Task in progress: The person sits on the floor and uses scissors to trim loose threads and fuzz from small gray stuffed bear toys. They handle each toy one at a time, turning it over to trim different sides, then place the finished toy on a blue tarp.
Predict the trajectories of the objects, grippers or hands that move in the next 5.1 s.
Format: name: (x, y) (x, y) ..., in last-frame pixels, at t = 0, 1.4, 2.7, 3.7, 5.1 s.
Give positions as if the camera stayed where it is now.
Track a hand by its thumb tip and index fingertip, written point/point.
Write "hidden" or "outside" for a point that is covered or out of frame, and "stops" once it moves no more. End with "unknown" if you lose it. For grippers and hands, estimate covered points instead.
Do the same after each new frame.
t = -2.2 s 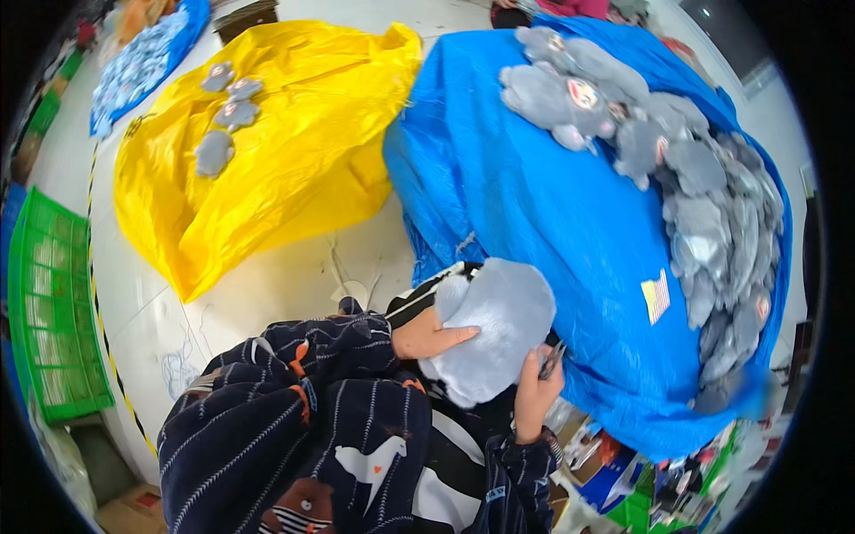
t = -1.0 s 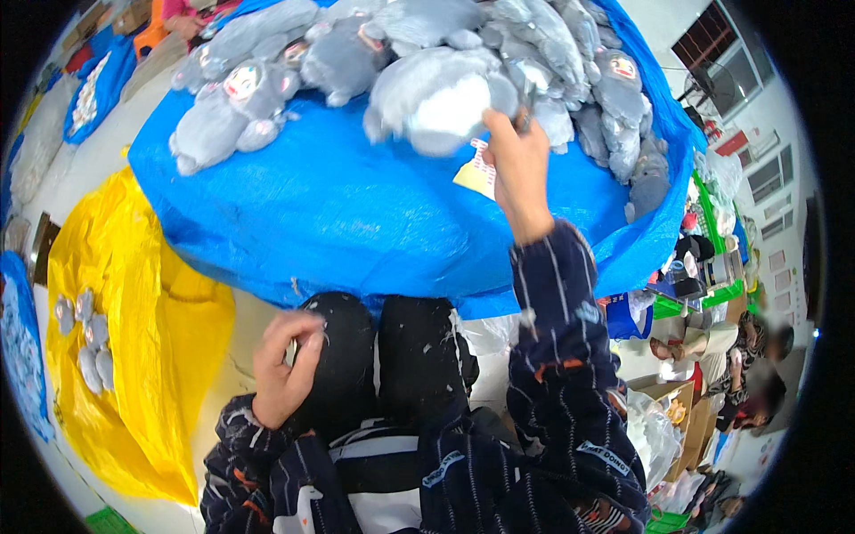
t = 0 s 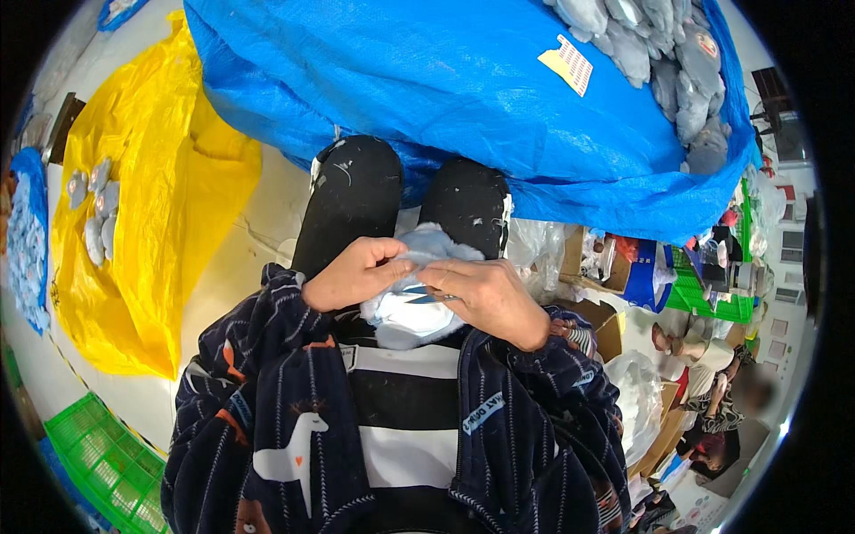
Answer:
small thread scissors: (434, 296) (480, 277) (478, 292) (520, 219) (499, 200)
gray plush bear: (418, 284) (418, 287) (449, 240) (459, 243) (418, 231)
left hand: (411, 268)/(413, 272) (383, 267)/(373, 254) (421, 278)/(432, 221) (431, 267)/(434, 240) (388, 183)/(406, 183)
right hand: (443, 297)/(427, 277) (457, 281)/(463, 268) (467, 278)/(471, 255) (499, 220)/(505, 218) (476, 207)/(470, 217)

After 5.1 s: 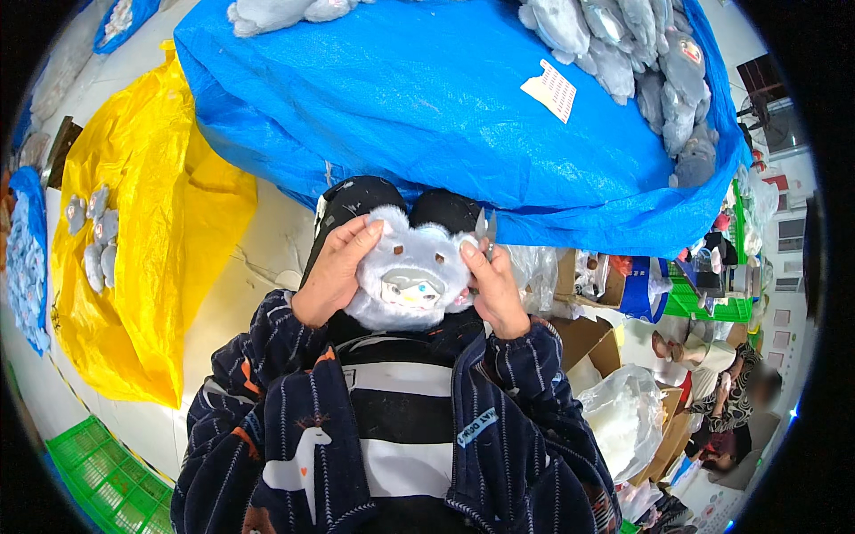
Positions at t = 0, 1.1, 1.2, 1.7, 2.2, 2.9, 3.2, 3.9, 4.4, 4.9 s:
small thread scissors: (486, 234) (506, 245) (480, 259) (485, 267) (478, 267) (478, 287) (485, 281) hidden hidden hidden
gray plush bear: (407, 271) (410, 256) (413, 255) (405, 257) (409, 257) (421, 246) (424, 245) (47, 195) (91, 295) (91, 295)
left hand: (378, 224)/(395, 223) (364, 235)/(362, 210) (369, 269)/(363, 238) (356, 248)/(364, 249) (358, 260)/(361, 252) (409, 286)/(413, 265) (390, 253)/(412, 274) (88, 278)/(82, 237) (414, 261)/(421, 253) (411, 243)/(414, 223)
right hand: (464, 242)/(459, 251) (480, 246)/(485, 233) (463, 266)/(471, 249) (466, 270)/(461, 256) (459, 273)/(461, 276) (448, 294)/(443, 292) (457, 279)/(450, 288) (511, 209)/(505, 195) (577, 61)/(588, 36) (664, 43)/(677, 43)

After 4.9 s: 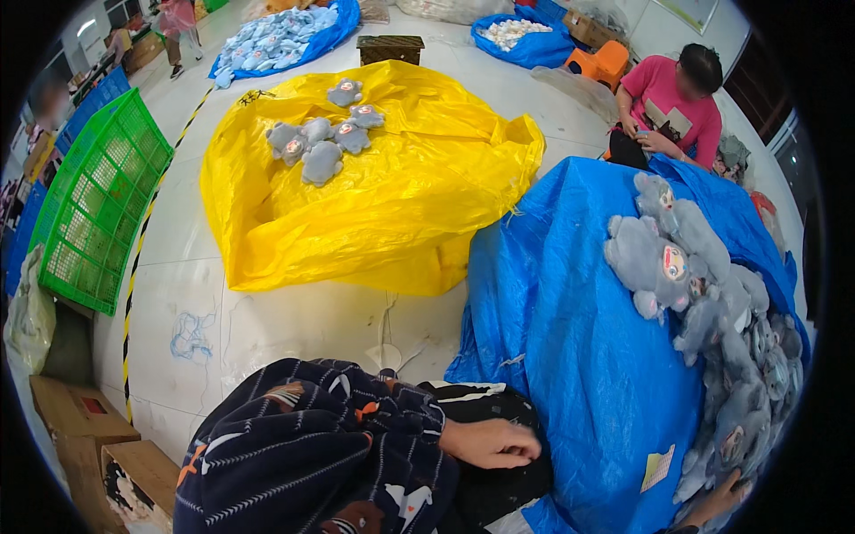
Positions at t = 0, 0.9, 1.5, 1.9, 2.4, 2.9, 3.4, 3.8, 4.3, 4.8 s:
small thread scissors: hidden (533, 521) (549, 522) (519, 508) (490, 468) (499, 477) (500, 463) (497, 460) (494, 460) (477, 444)
gray plush bear: (728, 447) (500, 479) (492, 476) (496, 465) stops
left hand: (522, 465)/(534, 457) (482, 472)/(515, 443) (511, 435)/(510, 441) (476, 445)/(489, 430) (470, 448)/(480, 440) (470, 448)/(478, 443) (469, 451)/(475, 447) (468, 447)/(473, 446) (472, 446)/(472, 447) (465, 447)/(475, 441)
right hand: (740, 469)/(747, 471) (522, 505)/(523, 502) (537, 510)/(529, 501) (505, 495)/(502, 495) (481, 476)/(506, 467) (487, 468)/(510, 462) (491, 450)/(499, 452) (480, 455)/(497, 450) (491, 454)/(501, 452) (473, 454)/(489, 450)

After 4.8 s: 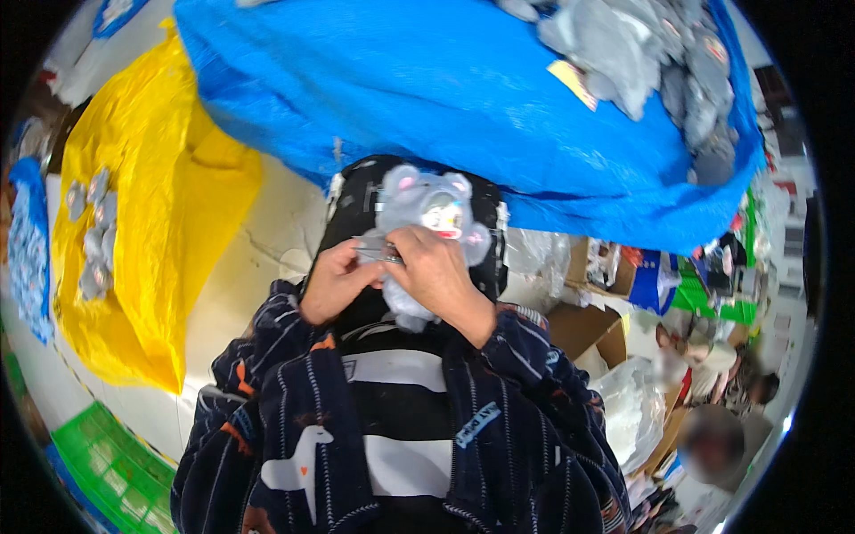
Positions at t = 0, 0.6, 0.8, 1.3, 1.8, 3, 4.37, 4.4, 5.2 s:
small thread scissors: (381, 254) (491, 232) (512, 232) (493, 276) (473, 306) hidden (495, 254) (502, 248) (509, 278)
gray plush bear: (425, 240) (417, 242) (422, 242) (429, 213) (434, 220) (386, 229) (95, 193) stops
gray plush bear: (604, 48) (604, 48) (604, 48) (604, 48) (604, 48) (604, 48) (424, 256) (422, 260) (435, 261)
left hand: (380, 265)/(385, 249) (404, 284)/(396, 237) (407, 281)/(412, 247) (422, 246)/(429, 226) (412, 246)/(424, 217) (360, 231)/(366, 203) (411, 295)/(401, 226) (408, 296)/(397, 232) (407, 274)/(427, 249)
right hand: (392, 263)/(396, 245) (477, 237)/(478, 237) (493, 241)/(480, 235) (470, 282)/(464, 284) (462, 307)/(462, 295) (436, 270)/(448, 235) (471, 256)/(467, 232) (477, 253)/(473, 232) (489, 275)/(492, 260)

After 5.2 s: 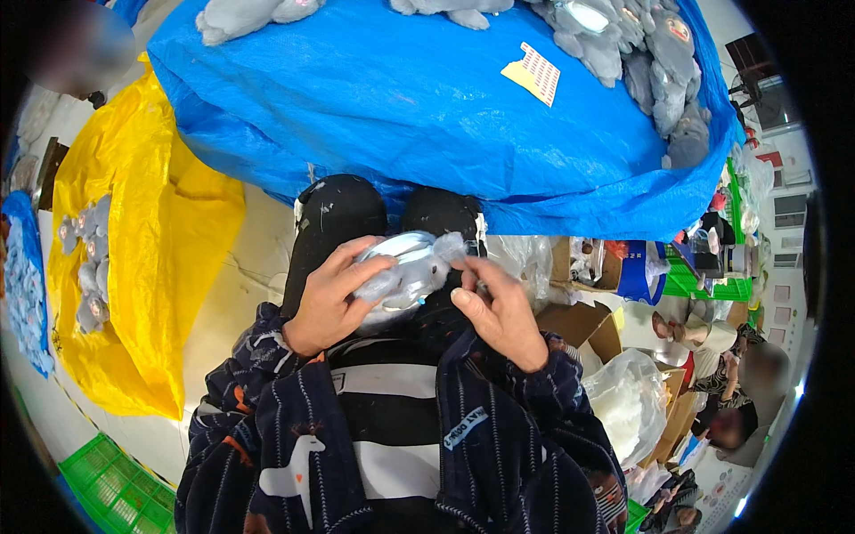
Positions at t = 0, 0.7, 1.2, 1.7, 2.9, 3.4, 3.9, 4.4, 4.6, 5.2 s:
small thread scissors: (478, 284) (428, 276) (447, 248) (420, 272) (417, 254) (383, 324) (410, 247) (441, 248) (459, 244) (366, 284)
gray plush bear: (403, 274) (389, 269) (389, 267) (389, 267) (383, 269) (389, 258) (375, 267) (370, 261) (391, 254) (394, 241)
left hand: (380, 289)/(395, 263) (377, 254)/(376, 242) (371, 252)/(375, 243) (371, 249)/(376, 243) (368, 245)/(373, 242) (366, 240)/(372, 236) (346, 228)/(359, 226) (318, 218)/(335, 213) (326, 250)/(326, 227) (357, 288)/(361, 269)
right hand: (457, 283)/(461, 268) (433, 291)/(441, 272) (445, 261)/(450, 256) (428, 272)/(438, 266) (412, 260)/(418, 249) (370, 332)/(376, 325) (407, 249)/(414, 235) (425, 261)/(423, 256) (434, 258)/(430, 260) (373, 298)/(373, 264)

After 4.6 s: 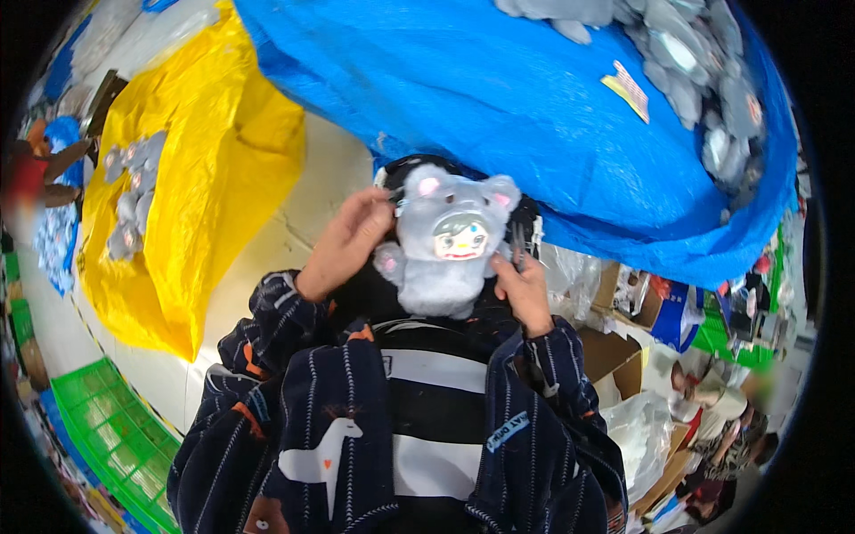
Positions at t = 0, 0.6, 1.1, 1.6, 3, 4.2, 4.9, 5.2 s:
small thread scissors: (518, 246) (423, 267) (466, 257) (440, 257) (509, 235) (481, 290) (449, 263) (444, 258)
gray plush bear: (446, 242) (452, 231) (451, 234) (454, 233) (464, 236) (456, 234) (445, 227) (440, 222)
left hand: (388, 225)/(391, 202) (412, 269)/(419, 251) (418, 269)/(422, 264) (422, 268)/(426, 269) (414, 258)/(420, 266) (419, 265)/(420, 249) (405, 253)/(407, 243) (375, 224)/(379, 243)
right hand: (492, 254)/(487, 255) (428, 282)/(436, 249) (455, 258)/(465, 234) (444, 270)/(446, 239) (490, 222)/(490, 227) (451, 289)/(475, 274) (431, 275)/(434, 253) (422, 265)/(424, 244)

